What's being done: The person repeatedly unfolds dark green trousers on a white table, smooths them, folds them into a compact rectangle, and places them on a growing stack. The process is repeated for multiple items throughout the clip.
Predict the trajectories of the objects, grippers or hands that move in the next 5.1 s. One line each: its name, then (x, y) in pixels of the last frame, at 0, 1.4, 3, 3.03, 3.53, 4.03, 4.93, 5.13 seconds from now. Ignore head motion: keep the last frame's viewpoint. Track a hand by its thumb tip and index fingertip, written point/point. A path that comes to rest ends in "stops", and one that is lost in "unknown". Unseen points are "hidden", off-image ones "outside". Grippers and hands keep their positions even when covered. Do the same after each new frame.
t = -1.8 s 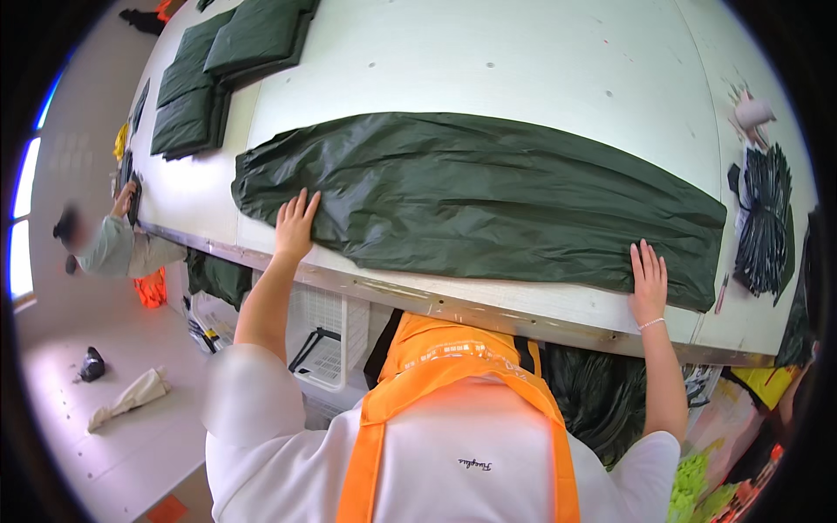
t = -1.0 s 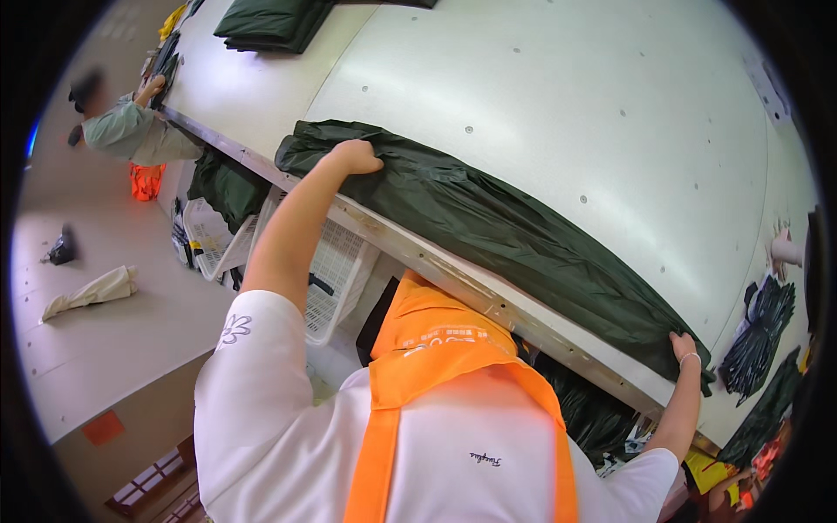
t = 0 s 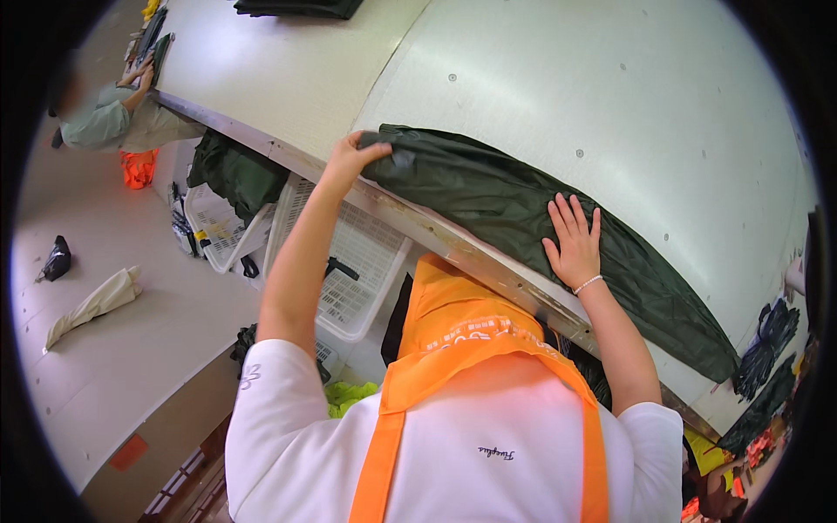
dark green trousers: (556, 225) (636, 278) (530, 179) (534, 185) (562, 202) (582, 214) (565, 188) (598, 221)
left hand: (390, 147)/(384, 140) (522, 179)/(524, 137) (391, 97)/(399, 110) (395, 103)/(401, 114) (437, 108)/(432, 113) (485, 124)/(488, 93) (610, 225)/(615, 194) (605, 229)/(614, 225)
right hand: (547, 239)/(552, 204) (716, 358)/(724, 361) (565, 233)/(568, 218) (587, 241)/(592, 227) (653, 308)/(656, 298) (675, 254)/(684, 247) (653, 274)/(652, 261) (694, 260)/(671, 240)

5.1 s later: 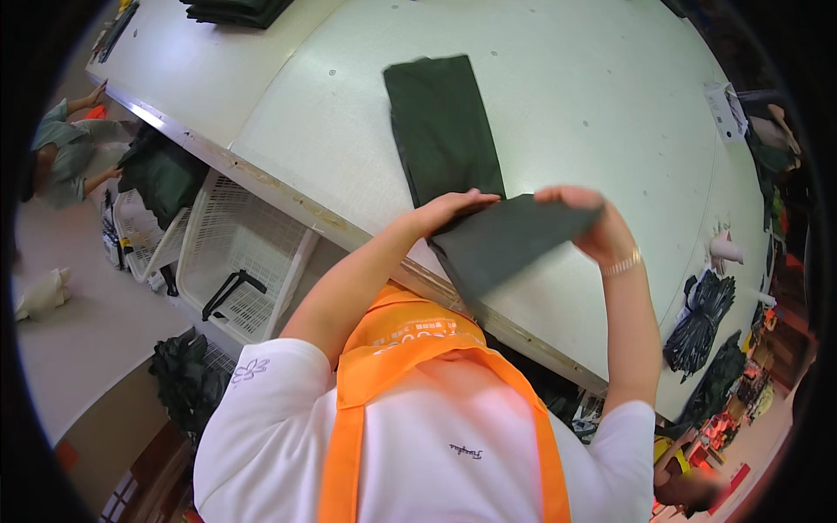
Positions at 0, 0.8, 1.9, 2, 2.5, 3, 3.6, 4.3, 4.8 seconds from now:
dark green trousers: (464, 183) (474, 182) (515, 158) (518, 93) outside outside stops
dark green trousers: hidden hidden hidden hidden hidden hidden (530, 426) (568, 442) (688, 414)
left hand: (474, 192)/(489, 194) (457, 236)/(450, 232) (491, 90)/(472, 108) (486, 31)/(468, 51) outside (459, 4)/outside (522, 350)/(550, 331) (546, 372)/(573, 358) (566, 217)/(572, 233)
right hand: (562, 191)/(536, 181) (526, 217)/(527, 225) (564, 204)/(562, 200) (572, 138)/(575, 133) outside (509, 51)/(527, 35) (501, 398)/(510, 410) (578, 483)/(588, 483) (602, 432)/(628, 427)

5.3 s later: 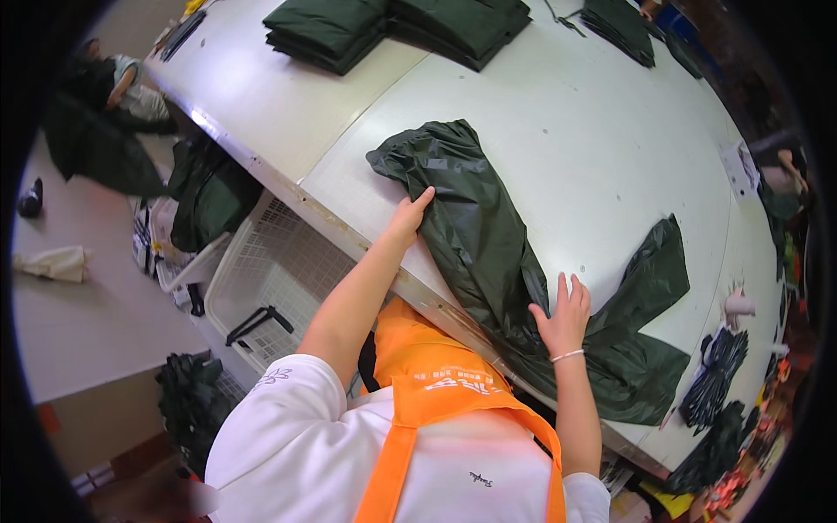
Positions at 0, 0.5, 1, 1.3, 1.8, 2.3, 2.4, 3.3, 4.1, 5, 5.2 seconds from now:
dark green trousers: (510, 281) (607, 177) (524, 250) (495, 246) (459, 236) (426, 223) (432, 227) (460, 217) (538, 280) (597, 278) (545, 277)
left hand: (428, 188)/(429, 193) (412, 105)/(431, 90) (397, 155)/(397, 165) (380, 203)/(378, 205) (385, 234)/(379, 228) (345, 253)/(341, 256) (337, 233)/(343, 235) (278, 201)/(289, 202) (462, 217)/(473, 195) (459, 182)/(436, 188) (461, 172)/(448, 157)
right hand: (529, 313)/(556, 286) (703, 318)/(710, 288) (592, 294)/(605, 270) (591, 271)/(595, 266) (493, 172)/(496, 164) (481, 117)/(491, 100) (464, 138)/(470, 123) (466, 236)/(465, 200) (624, 383)/(620, 390) (737, 359)/(740, 352) (678, 390)/(675, 387)

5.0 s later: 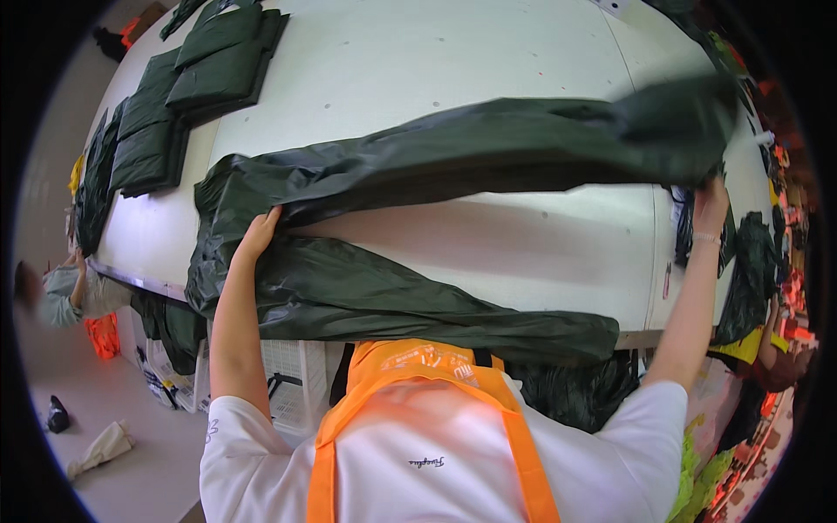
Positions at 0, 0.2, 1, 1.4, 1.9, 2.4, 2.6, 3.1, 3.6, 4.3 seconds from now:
dark green trousers: (392, 216) (372, 243) (398, 237) (403, 204) (391, 211) (362, 220) (368, 225) (436, 233) (398, 230) (433, 189)
left hand: (279, 209)/(277, 221) (266, 204)/(261, 196) (266, 185)/(256, 194) (194, 134)/(200, 136) (277, 183)/(260, 169) (210, 283)/(224, 277) (194, 269)/(203, 258) (191, 292)/(201, 280) (177, 279)/(184, 266) (154, 196)/(168, 189)
right hand: (710, 176)/(707, 165) (665, 246)/(660, 244) (682, 263)/(671, 259) (727, 215)/(720, 210) (583, 208)/(592, 192) (598, 359)/(604, 341) (638, 340)/(640, 327) (617, 304)/(627, 306) (673, 255)/(674, 252) (702, 164)/(699, 174)

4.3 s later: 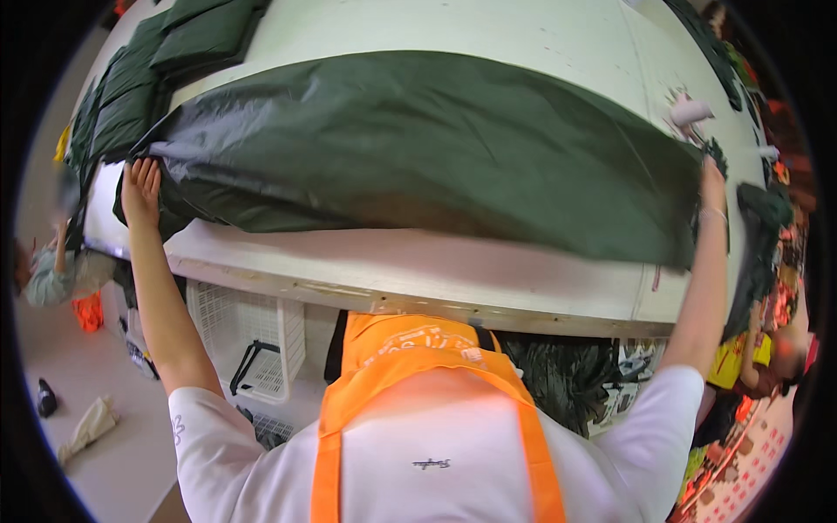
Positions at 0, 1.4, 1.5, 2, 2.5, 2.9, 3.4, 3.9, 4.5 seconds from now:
dark green trousers: (418, 154) (523, 140) (516, 138) (426, 194) (395, 181) (334, 175) (262, 151) (290, 144) (286, 168)
left hand: (127, 166)/(143, 158) (206, 201)/(202, 172) (216, 216)/(212, 184) (256, 252)/(256, 218) (213, 235)/(186, 223) (194, 159)/(200, 173) (154, 147)/(174, 142) (179, 128)/(190, 135) (164, 165)/(169, 158)
right hand: (704, 159)/(699, 169) (754, 110)/(755, 106) (727, 143)/(732, 140) (614, 250)/(622, 252) (628, 208)/(642, 197) (372, 109)/(377, 107) (327, 95)/(335, 84) (318, 233)/(310, 202) (317, 111)/(326, 104)

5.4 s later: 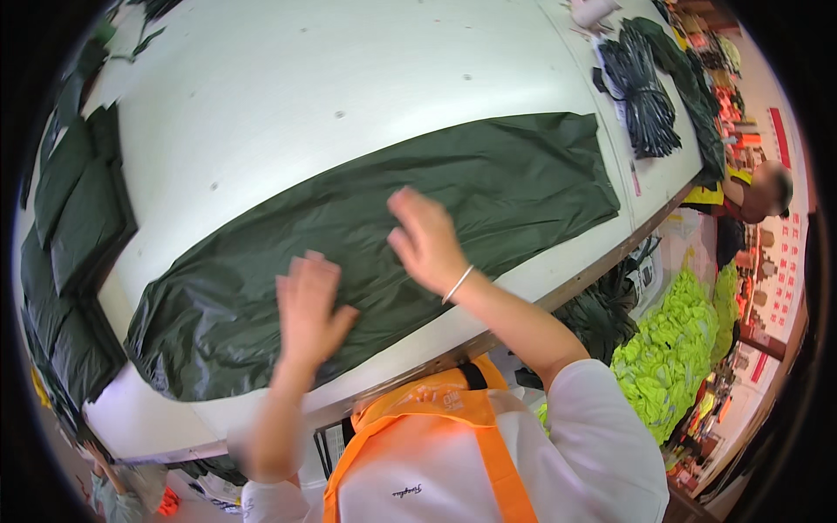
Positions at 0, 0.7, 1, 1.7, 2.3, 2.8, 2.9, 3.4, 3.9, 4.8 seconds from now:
dark green trousers: (373, 242) (459, 216) (479, 214) (453, 241) (370, 283) (368, 327) (371, 340) (343, 331) (312, 356) (348, 324)
left hand: (342, 314)/(329, 265) (439, 325)/(452, 309) (478, 310)/(483, 280) (497, 307)/(501, 270) (237, 400)/(222, 370) (269, 431)/(259, 406) (266, 433)/(262, 416) (251, 372)/(248, 371) (245, 433)/(215, 414) (201, 404)/(186, 406)
right hand: (397, 236)/(397, 203) (584, 124)/(588, 134) (597, 142)/(602, 146) (516, 169)/(525, 140) (570, 260)/(548, 239) (577, 254)/(563, 247) (587, 254)/(573, 251) (544, 179)/(545, 152) (324, 351)/(294, 325) (312, 362)/(286, 333)

